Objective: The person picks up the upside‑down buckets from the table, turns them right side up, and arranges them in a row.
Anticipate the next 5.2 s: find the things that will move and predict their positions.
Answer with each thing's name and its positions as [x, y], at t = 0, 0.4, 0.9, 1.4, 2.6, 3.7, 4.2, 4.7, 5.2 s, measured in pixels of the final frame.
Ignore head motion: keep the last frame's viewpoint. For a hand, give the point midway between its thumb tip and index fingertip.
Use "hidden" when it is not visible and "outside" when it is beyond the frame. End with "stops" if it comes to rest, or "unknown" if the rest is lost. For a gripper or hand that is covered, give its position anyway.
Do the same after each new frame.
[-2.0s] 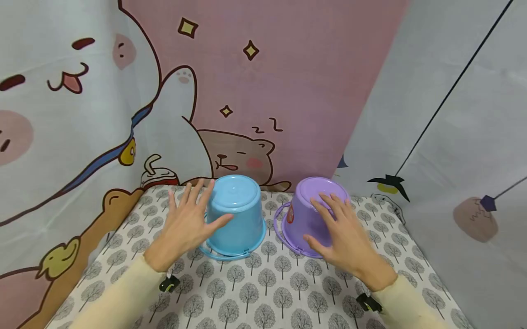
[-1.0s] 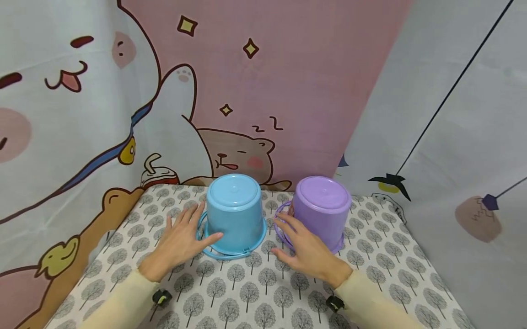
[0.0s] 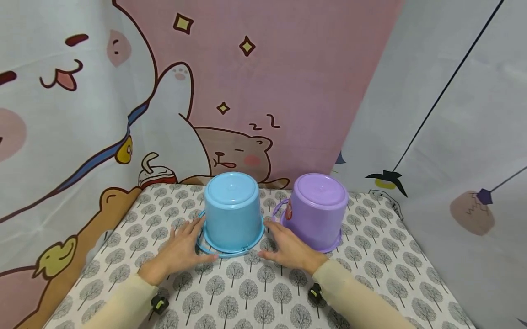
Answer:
light blue plastic bucket: [233, 214] [233, 214] [233, 213] [233, 214] [233, 211] [238, 197] [238, 191] [242, 187] [243, 198]
left hand: [217, 237] [217, 239] [217, 239] [217, 239] [216, 238] [213, 226] [212, 225] [210, 212] [214, 200]
right hand: [267, 237] [265, 234] [264, 231] [263, 231] [264, 228] [267, 224] [272, 219] [275, 208] [280, 200]

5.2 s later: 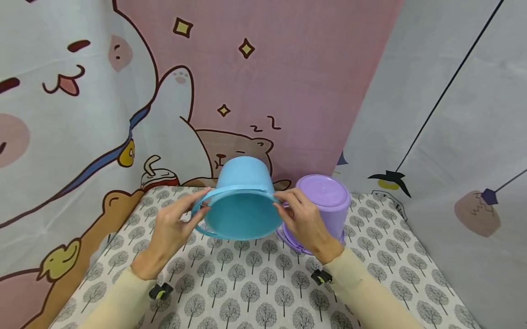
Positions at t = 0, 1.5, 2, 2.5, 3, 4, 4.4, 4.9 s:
light blue plastic bucket: [243, 199] [238, 205] [236, 205] stops
left hand: [214, 201] [213, 186] [211, 184] [211, 185] [214, 188] [255, 229] [283, 249] [295, 251]
right hand: [280, 202] [277, 186] [273, 184] [271, 187] [272, 193] [313, 228] [332, 235] [350, 240]

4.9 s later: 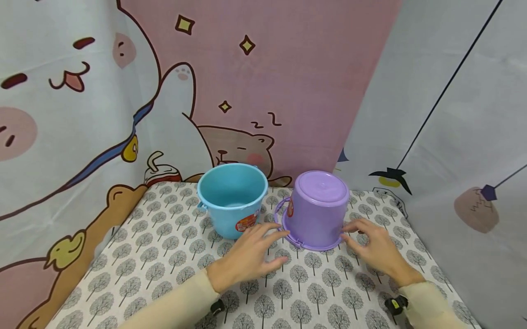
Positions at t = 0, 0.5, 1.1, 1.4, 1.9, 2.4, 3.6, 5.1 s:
left hand: [294, 246] [299, 244] [304, 246] [302, 246] [302, 247] [303, 249] [298, 237] [302, 221]
right hand: [348, 236] [353, 228] [347, 227] [344, 227] [342, 229] [342, 232] [350, 225] [365, 219]

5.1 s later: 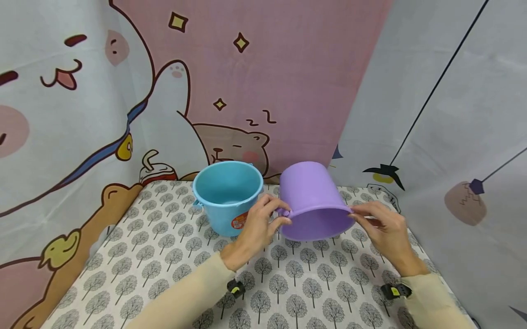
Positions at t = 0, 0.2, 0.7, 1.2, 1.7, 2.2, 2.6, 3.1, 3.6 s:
purple plastic bucket: [314, 201] [314, 201] [315, 204] [316, 221] [317, 221] [319, 224] [316, 224] [315, 213] [312, 210]
left hand: [297, 218] [296, 214] [294, 205] [292, 201] [291, 200] [291, 197] [289, 192] [285, 191] [285, 190]
right hand: [358, 214] [359, 211] [359, 206] [359, 206] [360, 202] [357, 202] [353, 198] [355, 190] [349, 187]

